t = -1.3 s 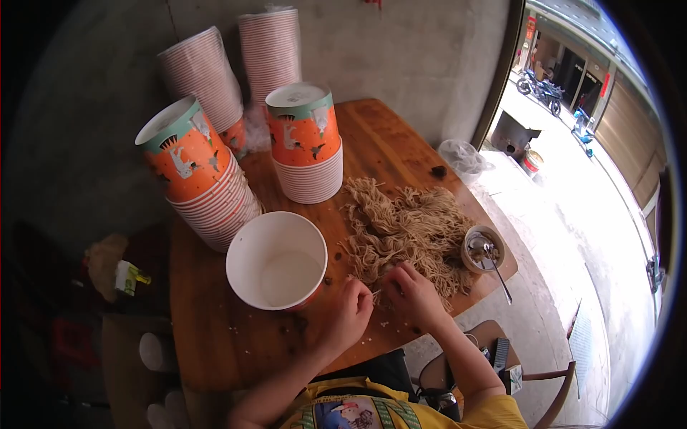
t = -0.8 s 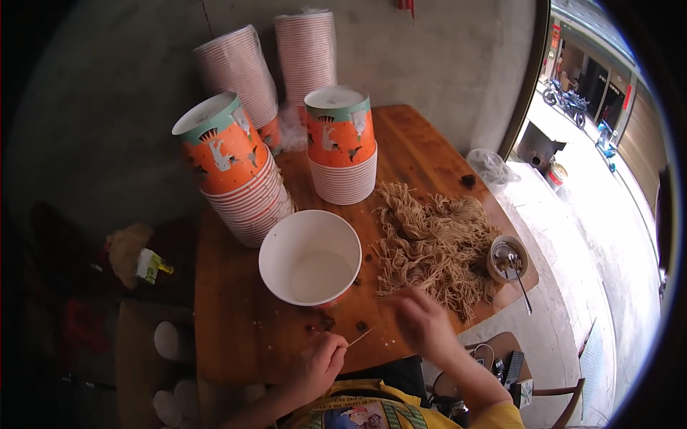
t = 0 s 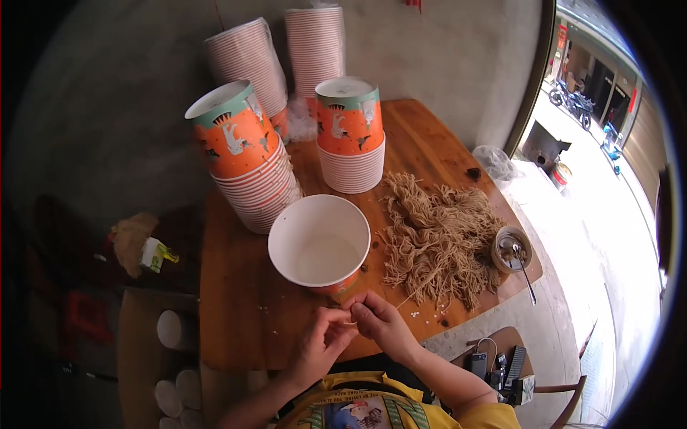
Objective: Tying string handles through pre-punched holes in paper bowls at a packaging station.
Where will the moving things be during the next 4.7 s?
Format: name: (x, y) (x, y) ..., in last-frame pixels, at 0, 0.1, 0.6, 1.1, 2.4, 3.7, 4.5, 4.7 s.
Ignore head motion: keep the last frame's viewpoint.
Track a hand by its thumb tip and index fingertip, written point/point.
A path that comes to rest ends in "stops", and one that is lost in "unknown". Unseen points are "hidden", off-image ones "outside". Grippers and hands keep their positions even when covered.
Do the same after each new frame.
single piece of tan twine: (393, 309) (390, 311) (357, 330) (375, 278) (344, 267) (361, 259) (356, 260) (355, 245)
left hand: (354, 332)/(345, 318) (354, 332)/(346, 321) (284, 346)/(276, 342) (341, 279)/(344, 256) (330, 278)/(339, 255) (351, 259)/(349, 258) (342, 240)/(340, 244) (351, 232)/(352, 232)
right hand: (354, 304)/(344, 306) (352, 306)/(343, 309) (291, 343)/(288, 343) (368, 280)/(371, 284) (341, 270)/(350, 266) (359, 264)/(362, 268) (377, 254)/(378, 256) (362, 246)/(362, 242)

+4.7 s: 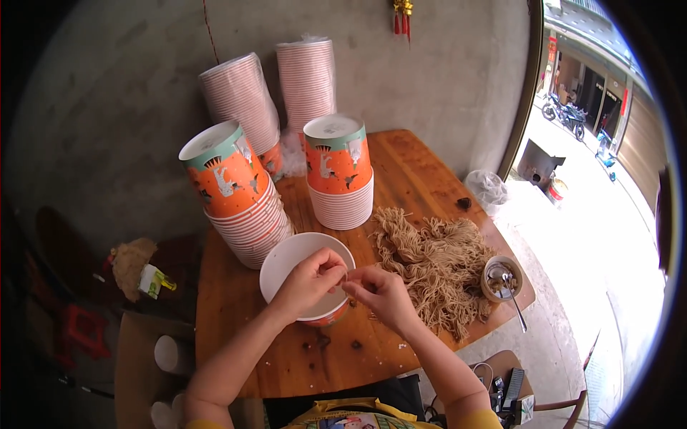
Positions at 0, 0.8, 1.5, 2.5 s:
single piece of tan twine: (343, 283) (349, 277) (363, 289) (359, 296)
left hand: (340, 271)/(341, 270) (353, 284)/(355, 285) (356, 288)/(361, 289) (352, 290)/(356, 283)
right hand: (351, 285)/(351, 280) (355, 271)/(353, 270) (364, 301)/(373, 292) (359, 306)/(358, 297)

